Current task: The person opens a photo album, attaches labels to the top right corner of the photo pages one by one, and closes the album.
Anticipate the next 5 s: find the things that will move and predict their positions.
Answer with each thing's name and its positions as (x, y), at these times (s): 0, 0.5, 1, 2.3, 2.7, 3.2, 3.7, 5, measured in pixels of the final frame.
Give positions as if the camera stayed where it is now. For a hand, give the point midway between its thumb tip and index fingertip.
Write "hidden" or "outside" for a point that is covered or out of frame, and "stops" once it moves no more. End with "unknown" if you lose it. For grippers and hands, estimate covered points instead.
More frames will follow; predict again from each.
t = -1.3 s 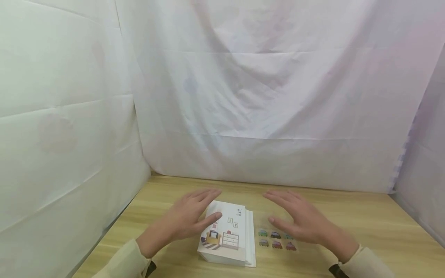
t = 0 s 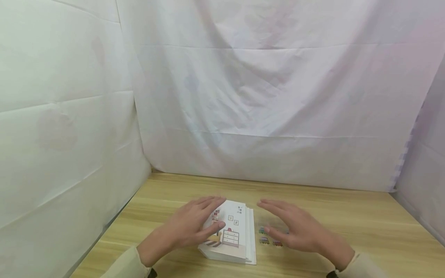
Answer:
left hand: (225, 213) (227, 217) (228, 221) (229, 236) (228, 242) (227, 240) (227, 236) (211, 221)
right hand: (262, 218) (259, 222) (257, 225) (253, 236) (253, 236) (251, 236) (248, 236) (242, 238)

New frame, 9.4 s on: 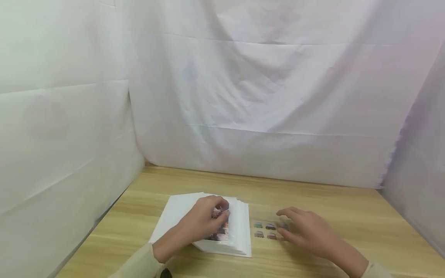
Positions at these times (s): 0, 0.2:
left hand: (229, 212) (239, 214)

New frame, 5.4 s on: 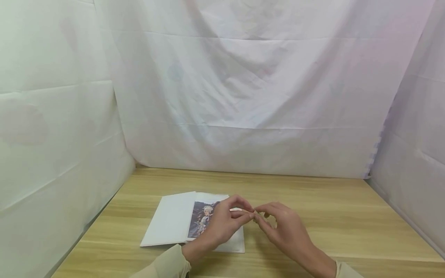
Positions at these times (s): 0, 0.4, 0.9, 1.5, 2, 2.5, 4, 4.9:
clear sheet of car stickers: (263, 212) (262, 213) (261, 215) (259, 215) (260, 213) (262, 213) (269, 225) (271, 227)
green car sticker: hidden hidden hidden (258, 212) (261, 210) (264, 209) (270, 207) (268, 209)
left hand: (254, 214) (253, 213) (254, 214) (254, 215) (253, 214) (252, 214) (255, 230) (256, 233)
right hand: (256, 217) (255, 217) (257, 215) (259, 214) (262, 214) (268, 213) (276, 210) (274, 211)

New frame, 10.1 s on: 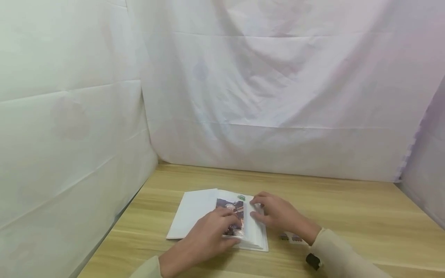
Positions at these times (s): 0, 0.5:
green car sticker: (241, 198) (236, 184)
left hand: (241, 237) (236, 218)

